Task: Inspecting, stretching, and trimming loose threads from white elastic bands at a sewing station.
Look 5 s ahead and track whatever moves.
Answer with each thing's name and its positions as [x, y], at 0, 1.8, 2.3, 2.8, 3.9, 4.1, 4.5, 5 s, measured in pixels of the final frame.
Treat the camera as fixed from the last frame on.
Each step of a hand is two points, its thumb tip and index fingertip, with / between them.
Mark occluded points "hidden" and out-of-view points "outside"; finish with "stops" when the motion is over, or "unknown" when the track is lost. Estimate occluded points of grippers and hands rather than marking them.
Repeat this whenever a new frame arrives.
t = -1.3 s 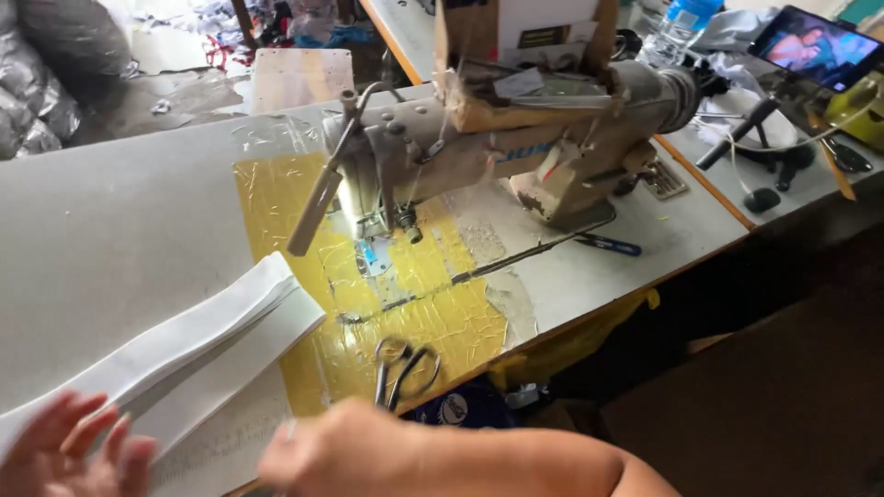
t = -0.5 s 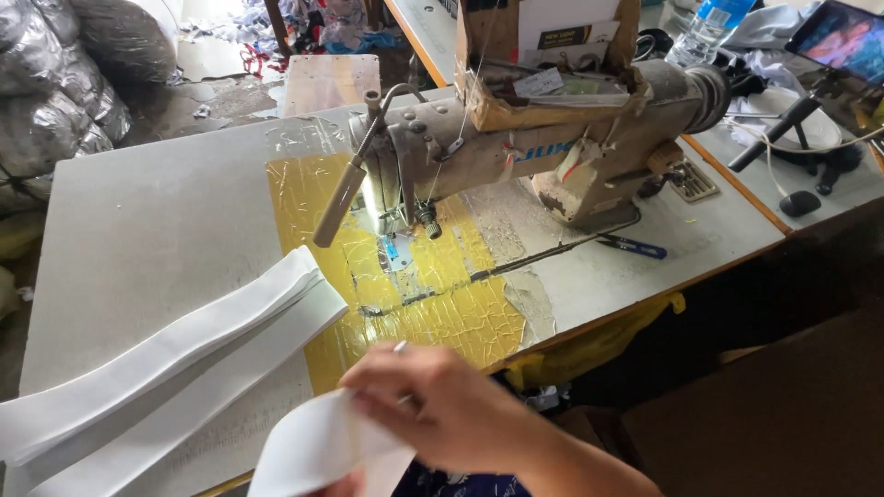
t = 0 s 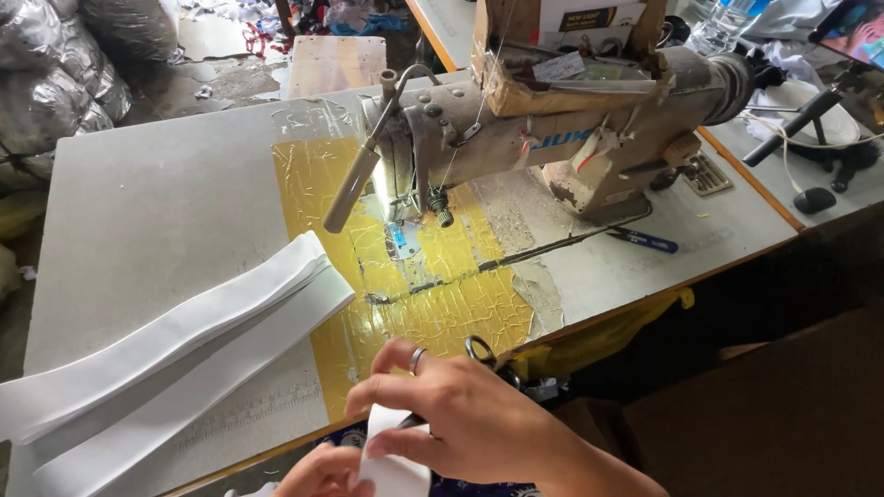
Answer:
black metal scissors: [477, 366] [480, 293] [432, 361] [435, 375] [407, 323] [462, 277] [456, 279] [409, 346]
white elastic band loop: [394, 456] [369, 392] [348, 443] [341, 478] [227, 444] [350, 381] [347, 372] [377, 399]
left hand: [374, 490]/[376, 474] [272, 489]/[277, 462] [358, 417]/[360, 416] [358, 437]/[356, 431] outside/[88, 484] [320, 458]/[316, 458] [374, 398]/[362, 403] [369, 397]/[355, 408]
right hand: [369, 445]/[353, 410] [497, 258]/[469, 291] [406, 406]/[395, 382] [378, 442]/[379, 411] [353, 363]/[341, 340] [440, 303]/[434, 291] [364, 309]/[363, 303] [385, 389]/[383, 390]

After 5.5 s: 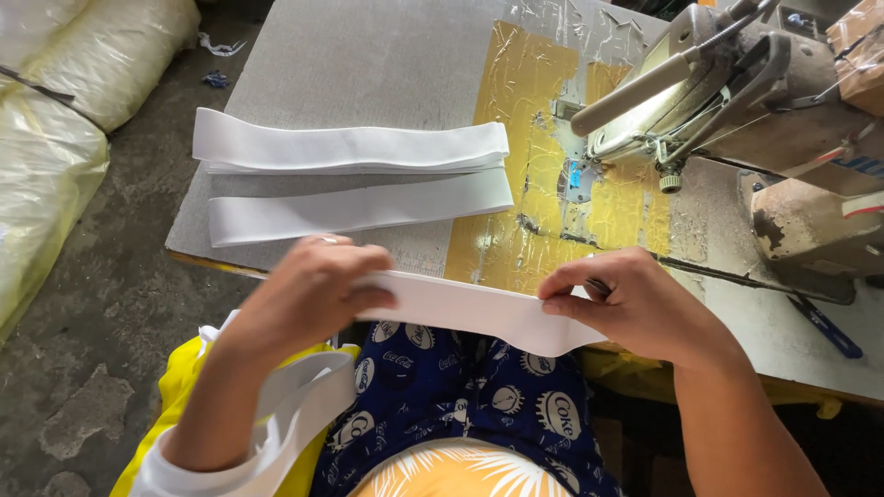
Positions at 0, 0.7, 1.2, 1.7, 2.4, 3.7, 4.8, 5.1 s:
black metal scissors: [598, 289] [583, 292] [528, 308] [531, 314] [558, 343] [535, 302] [578, 300] [570, 285]
white elastic band loop: [470, 309] [470, 311] [458, 322] [454, 315] [466, 394] [376, 231] [370, 216] [372, 218]
left hand: [392, 299]/[389, 273] [456, 300]/[453, 279] [488, 315]/[488, 313] [482, 318]/[484, 311] [525, 373]/[531, 379] [487, 302]/[488, 300] [495, 307]/[496, 302] [497, 299]/[492, 283]
right hand: [551, 304]/[541, 307] [601, 238]/[553, 278] [506, 323]/[490, 324] [501, 330]/[503, 330] [484, 393]/[490, 366] [493, 327]/[490, 312] [512, 304]/[512, 332] [487, 330]/[494, 303]

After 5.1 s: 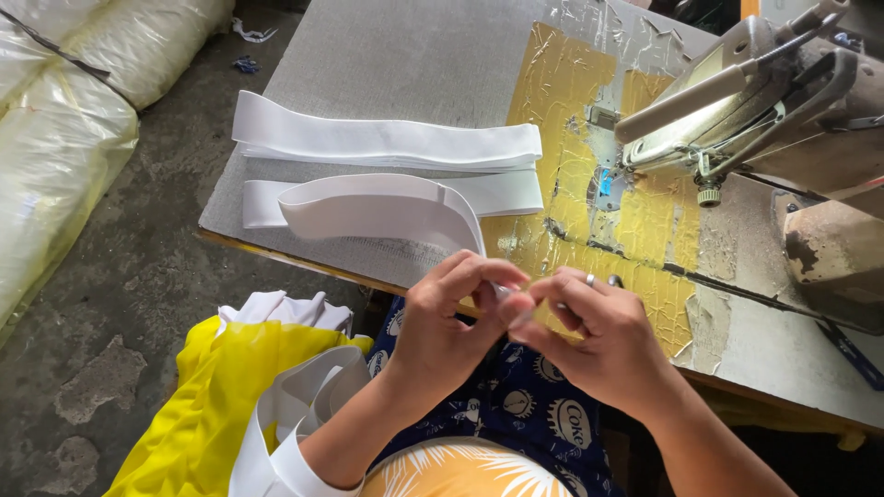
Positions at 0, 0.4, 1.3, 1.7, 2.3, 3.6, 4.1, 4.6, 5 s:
black metal scissors: [601, 293] hidden hidden hidden hidden hidden hidden hidden [633, 346]
white elastic band loop: [407, 211] [442, 206] [364, 219] stops
white elastic band loop: hidden hidden [339, 427] [365, 424] [460, 340] [580, 318] [492, 190] [560, 228] [539, 361]
left hand: [527, 301]/[521, 285] [310, 197]/[327, 167] [510, 105]/[474, 37] [501, 171]/[492, 146] [486, 339]/[497, 308] [432, 296]/[440, 264] [260, 135]/[236, 140] [508, 185]/[505, 166] [568, 339]/[573, 338]
right hand: [512, 331]/[521, 305] [568, 198]/[592, 215] [363, 425]/[386, 389] [386, 420]/[407, 413] [533, 364]/[527, 364] unknown

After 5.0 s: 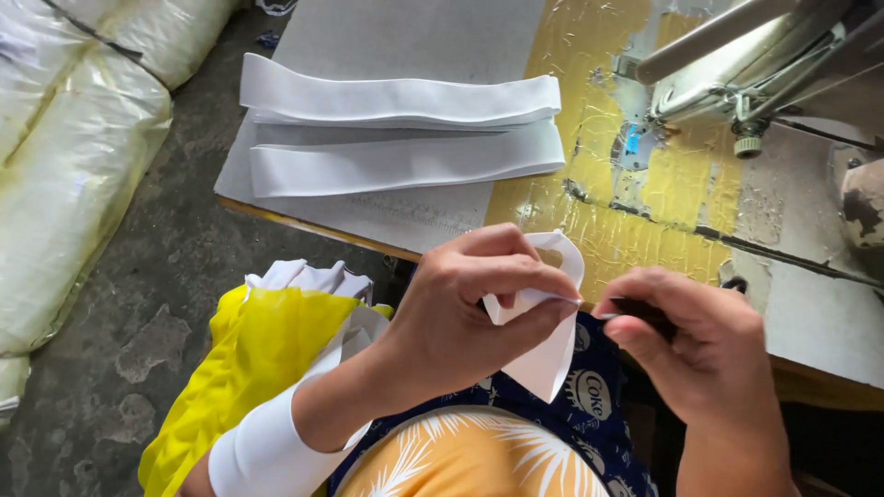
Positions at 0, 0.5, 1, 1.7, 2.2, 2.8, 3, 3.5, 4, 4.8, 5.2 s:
black metal scissors: [649, 312] [682, 322] [633, 319] [645, 246] [790, 249] [656, 244] [621, 242] [653, 263] [657, 246] [614, 276] [630, 278]
white elastic band loop: [541, 324] [544, 320] [551, 310] [492, 247] [591, 232] [499, 233] [553, 281] [551, 300] [500, 225] [522, 249] [542, 259]
left hand: [574, 302]/[578, 301] [570, 306]/[574, 302] [540, 299]/[494, 321] [446, 151]/[458, 204] [590, 271]/[569, 264] [543, 260]/[521, 256] [553, 275]/[532, 271] [528, 301]/[531, 255] [381, 160]/[369, 139] [545, 275]/[545, 271] [571, 291]/[572, 291]
right hand: [608, 324]/[606, 307] [584, 318]/[578, 313] [555, 351]/[566, 329] [559, 272]/[552, 257] [710, 253]/[719, 238] [567, 220]/[561, 219] [567, 264]/[558, 266] [587, 291]/[579, 284] [601, 258]/[595, 258] [555, 287]/[554, 287] [589, 296]/[579, 280]

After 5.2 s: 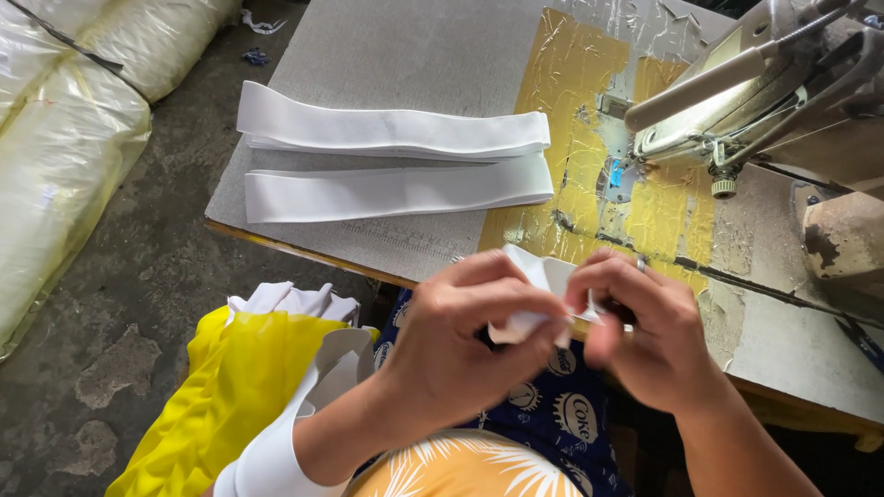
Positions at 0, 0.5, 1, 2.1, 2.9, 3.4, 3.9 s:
black metal scissors: [617, 309] [582, 366] [633, 313] [570, 324] [550, 325] [561, 335] [641, 228]
white elastic band loop: [536, 290] [381, 392] [428, 276] [512, 313] [490, 310] [483, 320] [417, 177]
left hand: [564, 323]/[566, 323] [45, 280]/[50, 339] [338, 222]/[328, 261] [536, 328]/[532, 313] [521, 328]/[521, 316] [528, 364]/[504, 286] [314, 210]/[314, 163]
right hand: [580, 326]/[569, 309] [532, 418]/[507, 416] [549, 326]/[545, 341] [556, 335]/[542, 346] [547, 339]/[547, 354] [514, 321]/[524, 325] [548, 163]/[564, 177]

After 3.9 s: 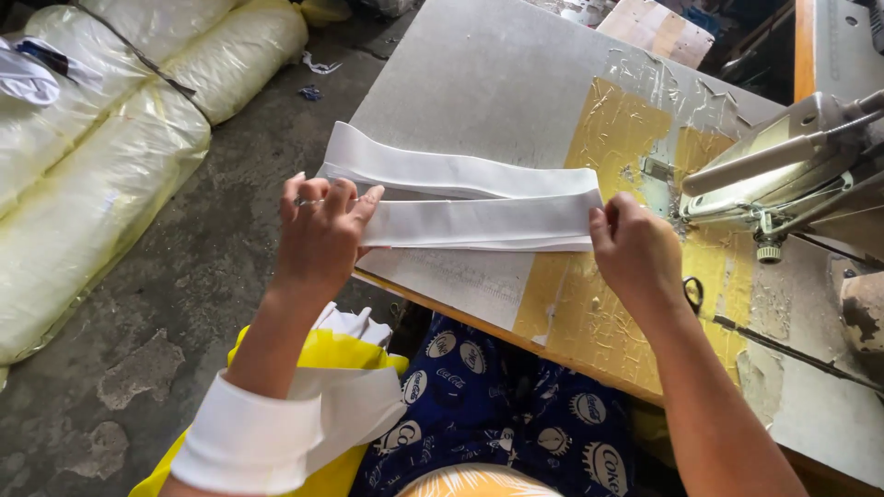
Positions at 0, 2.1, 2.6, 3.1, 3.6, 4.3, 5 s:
black metal scissors: [687, 287] [759, 355] stops
white elastic band loop: [477, 221] [457, 226] stops
white elastic band loop: hidden hidden hidden [388, 441] [596, 378] [550, 370] [523, 367]

